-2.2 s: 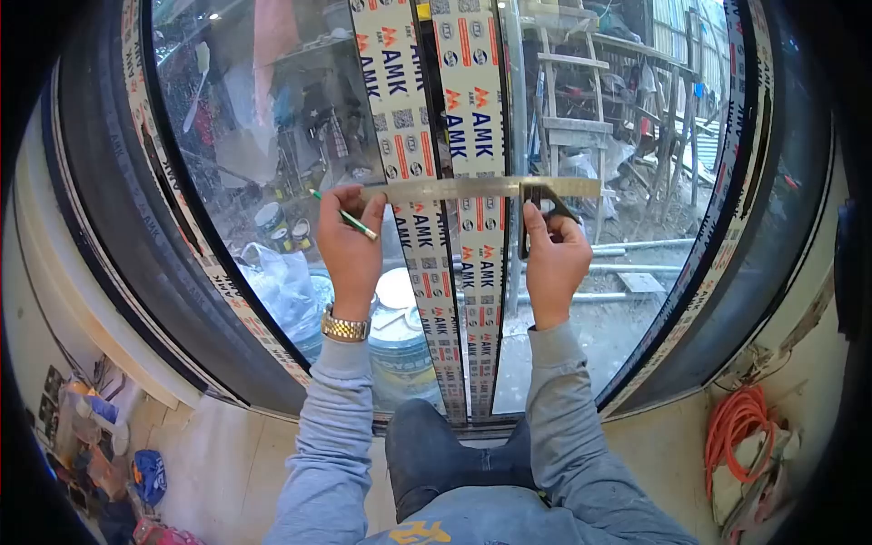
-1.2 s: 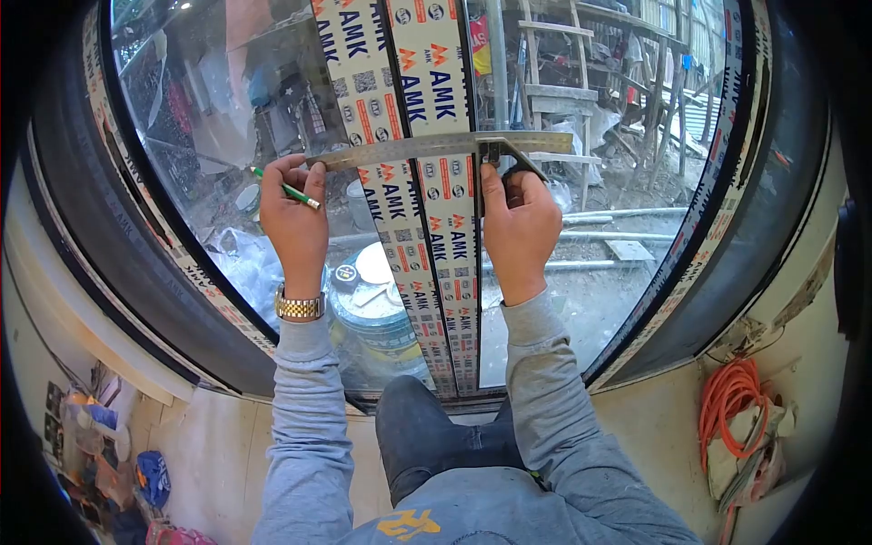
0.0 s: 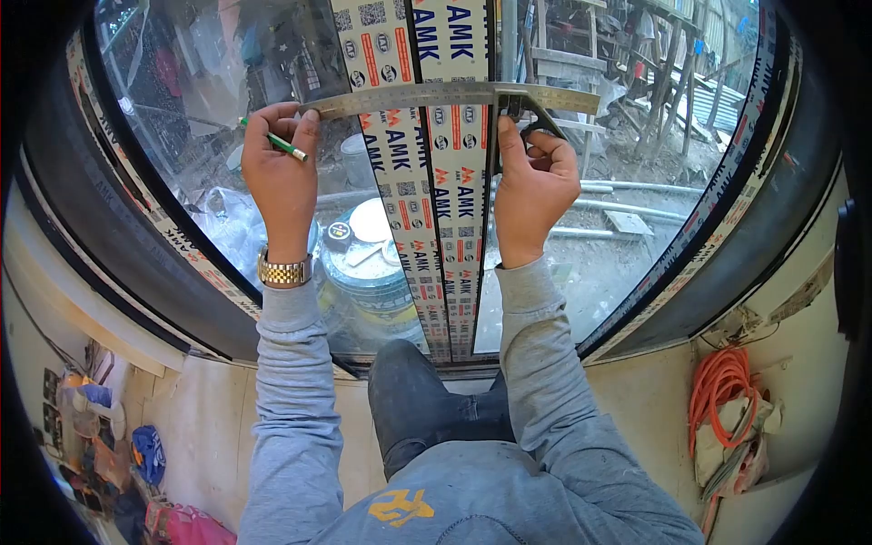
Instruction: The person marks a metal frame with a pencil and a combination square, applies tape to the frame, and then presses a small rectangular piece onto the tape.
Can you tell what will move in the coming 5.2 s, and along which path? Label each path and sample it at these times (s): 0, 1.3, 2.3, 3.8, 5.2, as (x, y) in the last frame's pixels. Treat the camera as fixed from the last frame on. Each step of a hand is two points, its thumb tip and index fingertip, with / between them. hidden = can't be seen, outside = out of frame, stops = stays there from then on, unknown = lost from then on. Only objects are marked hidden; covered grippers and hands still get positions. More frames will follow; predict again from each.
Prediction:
metal combination square: (466, 97) (465, 93) (477, 93) (465, 97) (475, 64)
green pencil: (277, 140) (231, 158) (362, 109) (286, 121) (305, 84)
left hand: (315, 112)/(298, 110) (246, 111)/(269, 94) (401, 94)/(391, 95) (307, 110)/(301, 108) (328, 101)/(327, 70)
right hand: (502, 124)/(521, 141) (501, 124)/(520, 138) (501, 124)/(522, 138) (501, 125)/(521, 141) (513, 94)/(537, 118)

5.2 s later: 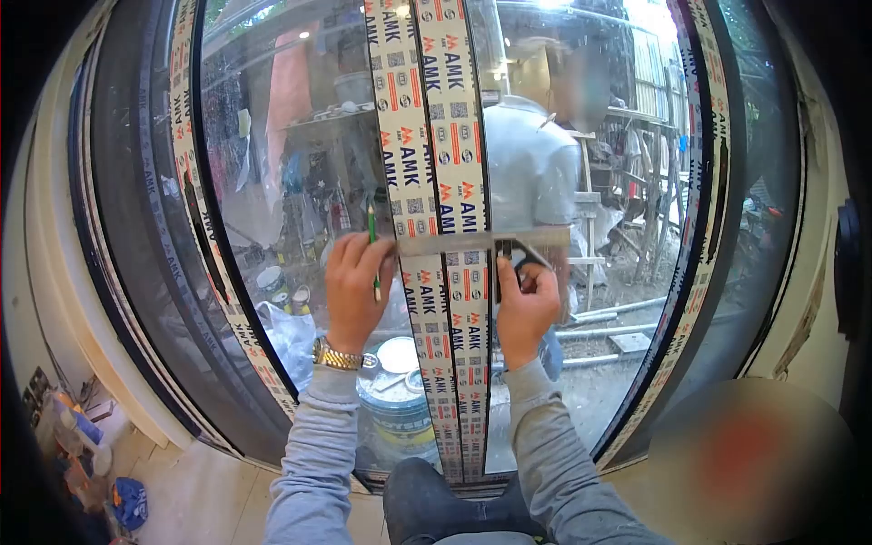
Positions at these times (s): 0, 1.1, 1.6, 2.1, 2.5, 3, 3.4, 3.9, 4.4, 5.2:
metal combination square: (477, 243) (468, 102) (464, 104) (465, 111) stops
green pencil: (373, 249) (347, 112) (342, 116) (342, 122) (343, 122) (334, 128) (441, 146) (399, 156) (448, 141) (446, 142)
left hand: (387, 263)/(388, 243) (364, 119)/(366, 102) (359, 123)/(361, 107) (360, 130)/(360, 111) (360, 132)/(360, 112) (372, 117)/(383, 103) (455, 147)/(459, 128) (414, 150)/(414, 141) (462, 138)/(467, 127) (459, 139)/(464, 128)
right hand: (502, 260)/(519, 273) (490, 131)/(510, 145) (492, 131)/(513, 142) (492, 138)/(512, 151) stops

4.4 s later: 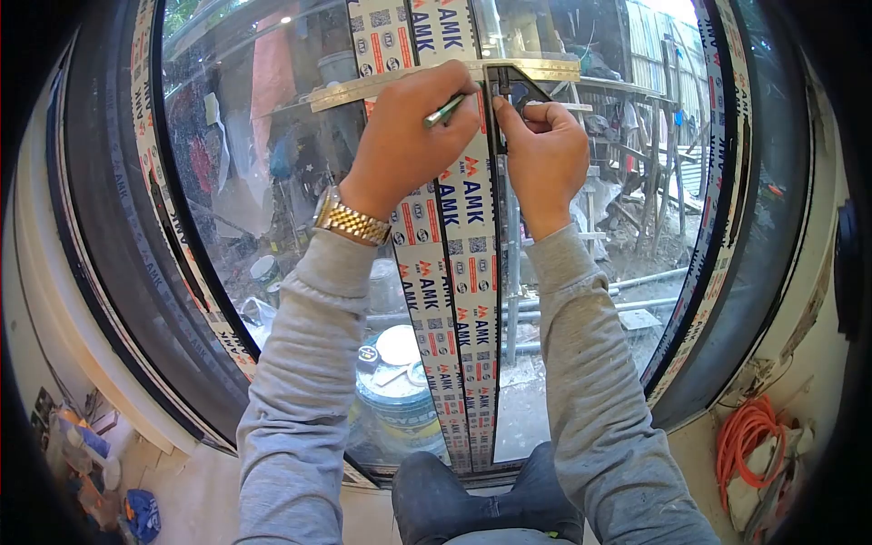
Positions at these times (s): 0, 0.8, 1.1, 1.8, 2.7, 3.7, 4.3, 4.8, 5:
metal combination square: (470, 71) (469, 73) (463, 75) (535, 311) (498, 390) (486, 400) stops
green pencil: (448, 108) (446, 109) (359, 126) (356, 315) (227, 362) (366, 372) (380, 370) stops
sliding mesh screen door with black handle: (123, 245) (123, 245) (123, 245) (123, 245) (123, 245) (159, 244) (160, 231) (157, 242) (162, 240)
left hand: (466, 103)/(471, 90) (462, 104)/(467, 91) (387, 112)/(390, 101) (395, 321)/(377, 295) (252, 333)/(220, 348) (422, 361)/(373, 350) (439, 361)/(386, 350) stops
right hand: (500, 106)/(521, 122) (500, 105)/(521, 119) (500, 106)/(521, 122) (565, 298)/(569, 297) (504, 390)/(514, 381) (500, 394)/(510, 388) stops

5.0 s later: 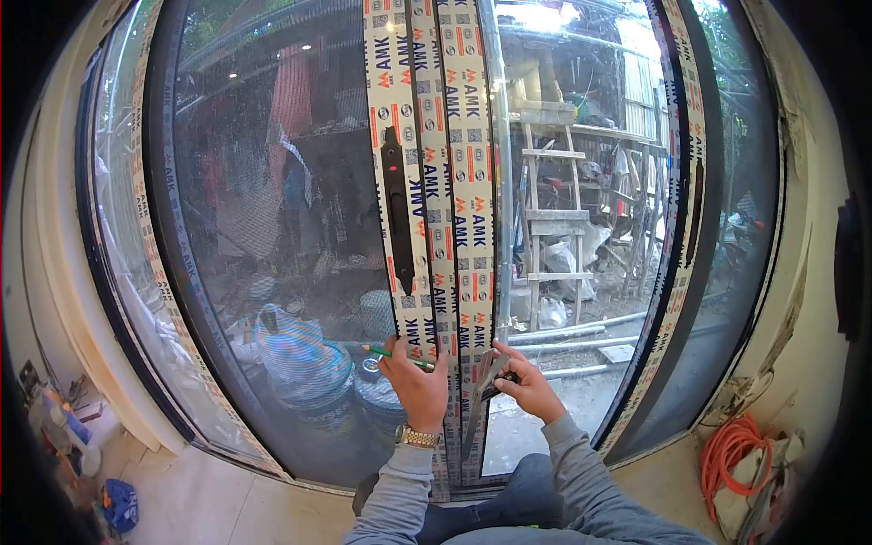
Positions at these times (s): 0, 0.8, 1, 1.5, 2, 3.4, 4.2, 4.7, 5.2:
metal combination square: (482, 390) (484, 387) (482, 390) (487, 390) (478, 395) (477, 384) (501, 300) (422, 308) (401, 325)
green pencil: (399, 356) (398, 357) (398, 357) (342, 359) (284, 364) (357, 371) (378, 362) (390, 370) (374, 364)
sliding mesh screen door with black handle: (283, 218) (298, 270) (297, 287) (274, 289) (214, 296) (293, 307) (315, 300) (315, 288) (318, 275)
left hand: (443, 354)/(406, 337) (445, 353)/(406, 335) (445, 354)/(406, 336) (392, 355)/(350, 337) (317, 357)/(280, 344) (408, 367)/(364, 353) (435, 369)/(394, 349) (435, 371)/(390, 347) (424, 363)/(386, 340)
right hand: (493, 386)/(501, 380) (493, 384)/(502, 379) (494, 383)/(502, 379) (496, 389)/(504, 383) (489, 397)/(488, 387) (489, 379)/(497, 377) (535, 302)/(528, 302) (461, 310)/(450, 315) (447, 313)/(435, 319)

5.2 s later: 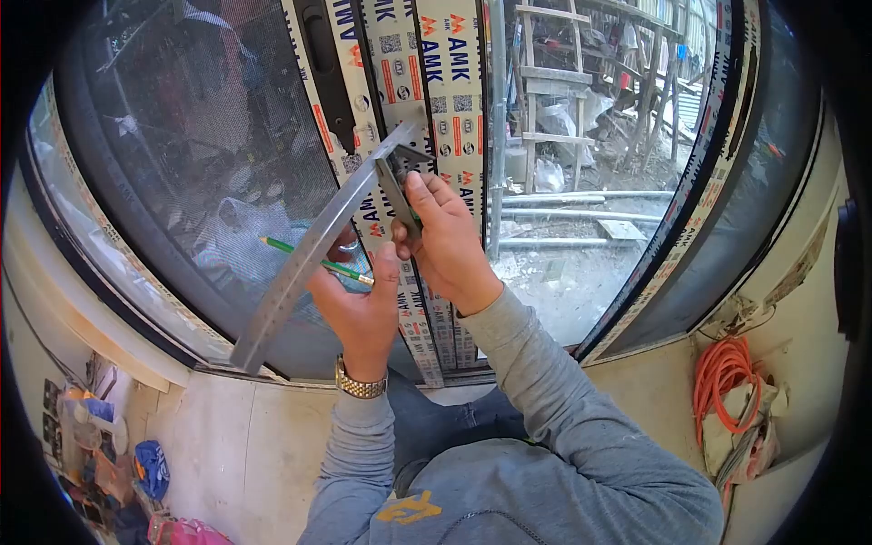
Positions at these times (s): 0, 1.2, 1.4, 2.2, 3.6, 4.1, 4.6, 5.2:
metal combination square: (352, 198) (370, 207) (373, 213) (370, 200) (361, 198) (282, 285) (310, 317) (390, 244)
green pencil: (316, 260) (298, 175) (302, 181) (305, 166) (310, 162) (195, 323) (256, 306) (375, 214)
sliding mesh screen door with black handle: (225, 170) (225, 170) (225, 170) (225, 170) (225, 170) (193, 156) (148, 150) (148, 150)
sliding glass door with taped frame: (272, 163) (272, 163) (272, 163) (272, 163) (272, 163) (272, 163) (272, 163) (303, 110)
sliding glass door with taped frame: (595, 157) (595, 157) (595, 157) (595, 157) (595, 157) (595, 157) (600, 103) (605, 93)
left hand: (386, 250)/(329, 224) (390, 173)/(376, 171) (391, 176)/(373, 172) (385, 164)/(375, 164) (389, 162)/(379, 168) (258, 312)/(256, 294) (308, 309)/(311, 304) (408, 258)/(402, 244)
right hand: (415, 175)/(400, 184) (389, 205)/(404, 122) (386, 204)/(402, 122) (387, 186)/(405, 114) (378, 204)/(413, 122) (356, 311)/(385, 222) (445, 211)/(449, 168) (438, 211)/(431, 160)

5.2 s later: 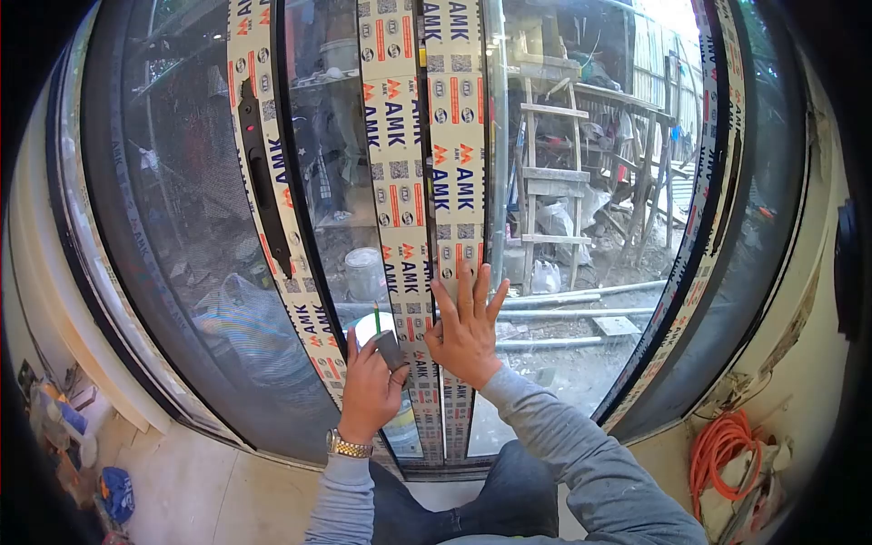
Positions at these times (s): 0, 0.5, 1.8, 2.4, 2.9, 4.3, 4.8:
metal combination square: (390, 353) (343, 360) (369, 421) (414, 418) (377, 360) (362, 350) hidden
green pencil: (377, 324) (330, 324) (368, 394) (405, 414) (355, 332) (347, 409) (290, 400)
sliding glass door with taped frame: (320, 218) (308, 225) (295, 326) (263, 305) stops
sliding glass door with taped frame: (593, 218) (593, 235) (585, 340) (617, 315) (623, 310) stops
roll of white tape: hidden (401, 358) (401, 358) (401, 358) (401, 358) (371, 407) (331, 395)
left hand: (405, 367)/(400, 354) (364, 367)/(357, 359) (395, 439)/(388, 432) (427, 437)/(424, 414) (386, 352)/(373, 347) (387, 426)/(373, 419) (340, 407)/(322, 401)
right hand: (435, 325)/(433, 280) (434, 341)/(439, 292) (481, 346)/(486, 347) (524, 335)/(530, 338) (436, 373)/(437, 370) (379, 354)/(374, 358) (336, 360)/(339, 345)

